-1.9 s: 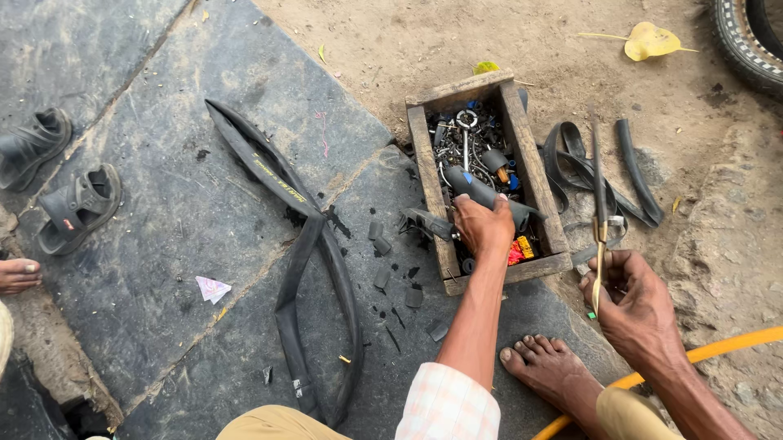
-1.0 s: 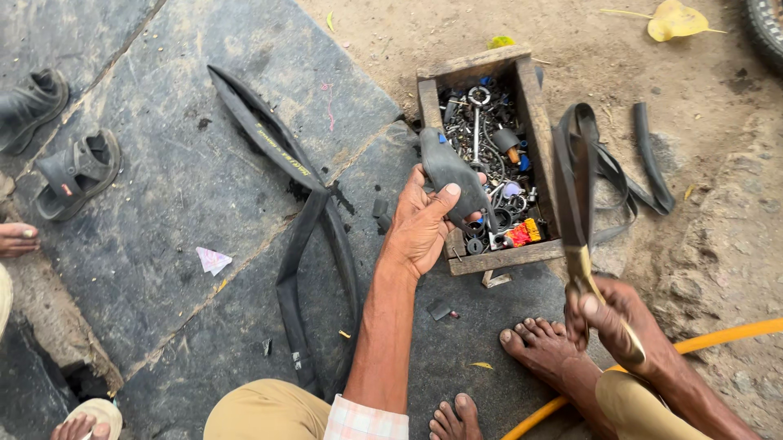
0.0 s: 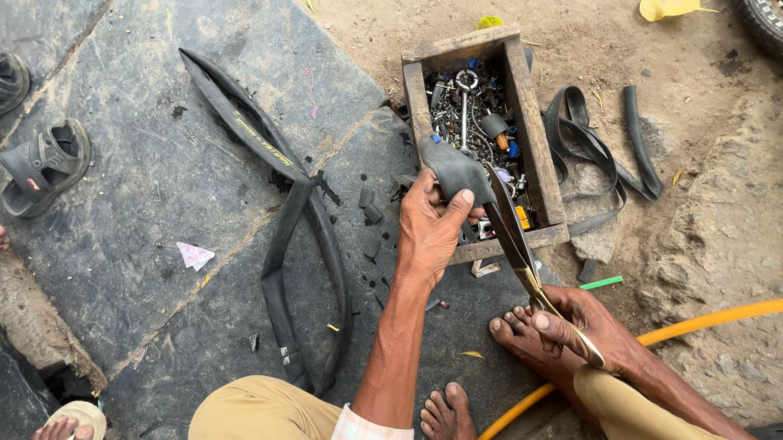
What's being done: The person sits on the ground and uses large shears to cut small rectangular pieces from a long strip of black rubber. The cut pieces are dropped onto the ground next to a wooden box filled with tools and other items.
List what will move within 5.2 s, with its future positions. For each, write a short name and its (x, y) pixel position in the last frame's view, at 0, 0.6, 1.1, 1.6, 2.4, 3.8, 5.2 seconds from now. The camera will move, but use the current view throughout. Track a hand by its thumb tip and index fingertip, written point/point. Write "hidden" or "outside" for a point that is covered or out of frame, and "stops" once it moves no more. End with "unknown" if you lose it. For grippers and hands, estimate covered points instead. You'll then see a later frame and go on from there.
large brass-handled shears: (526, 269) (528, 257) (530, 254) (521, 262) (525, 251) stops
black rubber piece with blue mark: (455, 169) (466, 166) (482, 165) (471, 191) (496, 178) (476, 186) (492, 192)
left hand: (469, 190)/(459, 168) (484, 196)/(468, 175) (495, 204)/(467, 171) (455, 174)/(444, 152) (480, 191)/(482, 194) (478, 186)/(481, 196) (493, 186)/(491, 196)
right hand: (533, 322)/(530, 322) (534, 310)/(528, 319) (540, 303)/(528, 311) (524, 312)/(525, 323) (532, 299)/(528, 309) (528, 299)/(520, 312) (534, 293)/(537, 313)

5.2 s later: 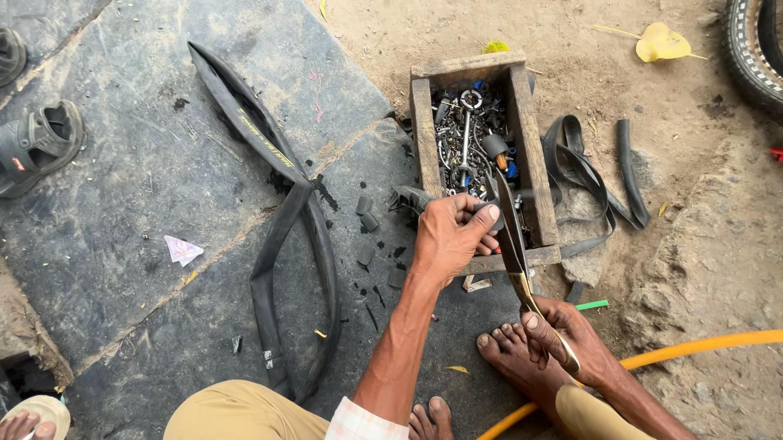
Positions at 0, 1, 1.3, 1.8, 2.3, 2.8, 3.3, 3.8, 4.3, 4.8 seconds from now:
black rubber piece with blue mark: (492, 214) (484, 200) (499, 208) (509, 201) (506, 203) (503, 197) (503, 197) (507, 197) (506, 194) (511, 184)
left hand: (494, 208)/(491, 217) (474, 192)/(473, 196) (491, 200)/(489, 205) (498, 203)/(495, 208) (487, 198)/(487, 201) (480, 196)/(480, 197) (481, 190)/(481, 197) (489, 194)/(487, 201) (494, 208)/(493, 213) (474, 194)/(476, 203)

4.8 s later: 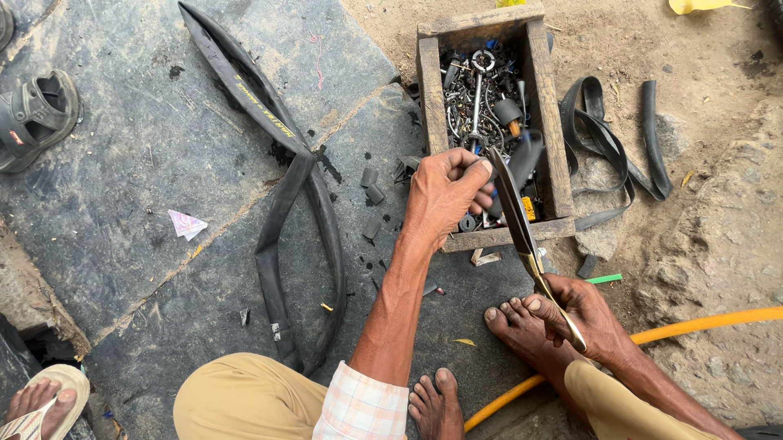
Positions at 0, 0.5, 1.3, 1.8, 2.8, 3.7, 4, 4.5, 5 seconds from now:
large brass-handled shears: (527, 251) (552, 233) (536, 244) (536, 243) (534, 248) (546, 238) (554, 230) (550, 235) (544, 238)
small cut black rubber patch: (485, 167) (493, 176) (506, 188) (507, 189) (502, 189) (500, 184) (487, 179) (480, 182) (495, 188)
left hand: (485, 165)/(487, 174) (491, 179)/(490, 165) (507, 185)/(509, 182) (508, 186)/(510, 182) (500, 187)/(501, 187) (487, 178)/(503, 178) (476, 175)/(489, 173) (491, 192)/(484, 178) (493, 186)/(502, 183)
right hand: (530, 299)/(540, 315) (554, 279)/(552, 303) (536, 295)/(527, 298) (535, 291)/(541, 306) (543, 302)/(525, 300) (548, 282)/(550, 303) (559, 274)/(557, 298) (549, 280)/(554, 301) (543, 285)/(549, 302)

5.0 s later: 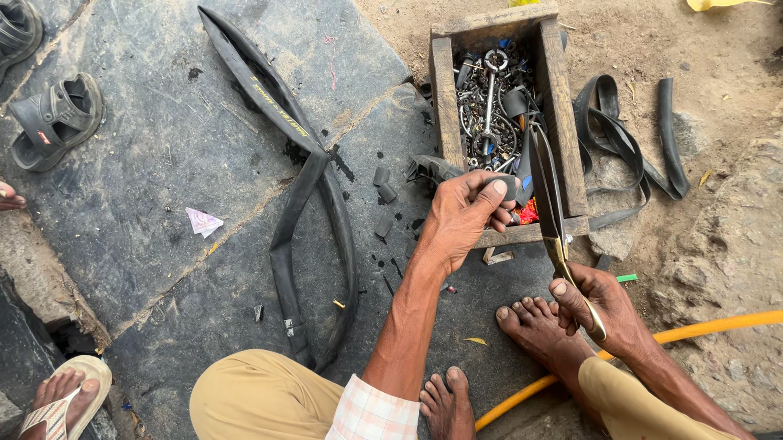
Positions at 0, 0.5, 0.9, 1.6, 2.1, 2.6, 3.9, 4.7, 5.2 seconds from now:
large brass-handled shears: (554, 237) (536, 249) (537, 246) (534, 246) (549, 248) (541, 252) (547, 245) (556, 237) (590, 222)
small cut black rubber patch: (504, 187) (503, 183) (504, 186) (498, 188) (497, 197) (483, 205) (496, 201) (371, 220) (375, 202)
left hand: (502, 185)/(512, 182) (502, 181)/(505, 181) (507, 183)/(507, 187) (503, 184)/(504, 189) (502, 193)/(506, 192) (502, 214)/(504, 213) (491, 193)/(497, 197) (370, 216)/(372, 216) (497, 181)/(498, 169)
right hand: (553, 284)/(559, 302) (550, 304)/(547, 316) (541, 295)/(535, 299) (540, 293)/(544, 312) (534, 298)/(574, 293) (522, 309)/(571, 293) (567, 293)/(561, 314) (569, 279)/(561, 304) (596, 259)/(577, 287)

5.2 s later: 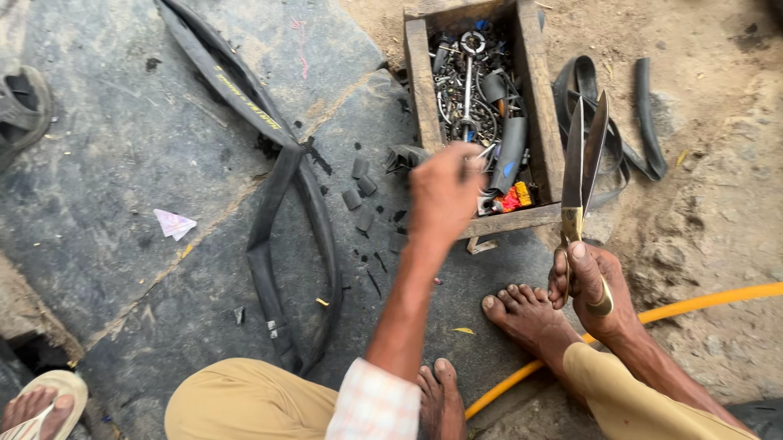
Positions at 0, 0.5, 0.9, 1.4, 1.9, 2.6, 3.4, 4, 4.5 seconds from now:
large brass-handled shears: (573, 210) (565, 213) (563, 214) (546, 222) (533, 234) (570, 211) (582, 204) stops
black rubber piece with blue mark: (510, 153) (514, 125) (440, 142) (450, 148) (430, 148) (410, 133) (438, 114) (517, 82) (517, 82)
left hand: (479, 171)/(479, 159) (507, 160)/(496, 156) (440, 151)/(438, 137) (441, 159)/(446, 159) (437, 159)/(430, 142) (412, 157)/(402, 125) (427, 140)/(422, 93) (475, 178)/(478, 180) (473, 123)/(478, 112)
right hand: (579, 248)/(561, 275) (568, 254)/(558, 280) (563, 257)/(558, 282) (548, 269)/(552, 287) (539, 285)/(545, 298) (558, 255)/(554, 267) (565, 243)/(565, 268) stops

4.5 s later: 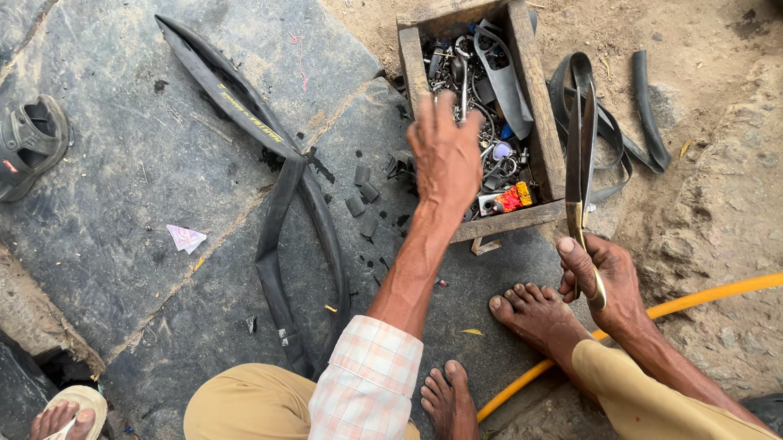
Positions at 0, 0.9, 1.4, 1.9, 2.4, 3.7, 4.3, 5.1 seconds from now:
large brass-handled shears: (575, 204) (584, 204) (571, 208) (570, 209) (594, 201) (691, 175) (612, 154) (508, 274)
black rubber piece with blue mark: (507, 86) (507, 86) (507, 86) (507, 86) (507, 86) (510, 65) (392, 148) (366, 167)
ragged black rubber scrap: (403, 165) (403, 165) (400, 161) (328, 125) (370, 121) (618, 137) stops
left hand: (465, 130)/(470, 119) (410, 125)/(411, 113) (429, 164)/(421, 168) (351, 182)/(341, 181) (374, 179)/(369, 171) (542, 96)/(527, 111) (382, 160)/(374, 153) (363, 169)/(345, 146)
right hand: (562, 243)/(566, 268) (564, 242)/(568, 268) (556, 249)/(564, 274) (554, 249)/(560, 278) (567, 242)/(569, 261) (652, 201)/(649, 224) (590, 206)/(593, 225) (517, 328)/(512, 311)

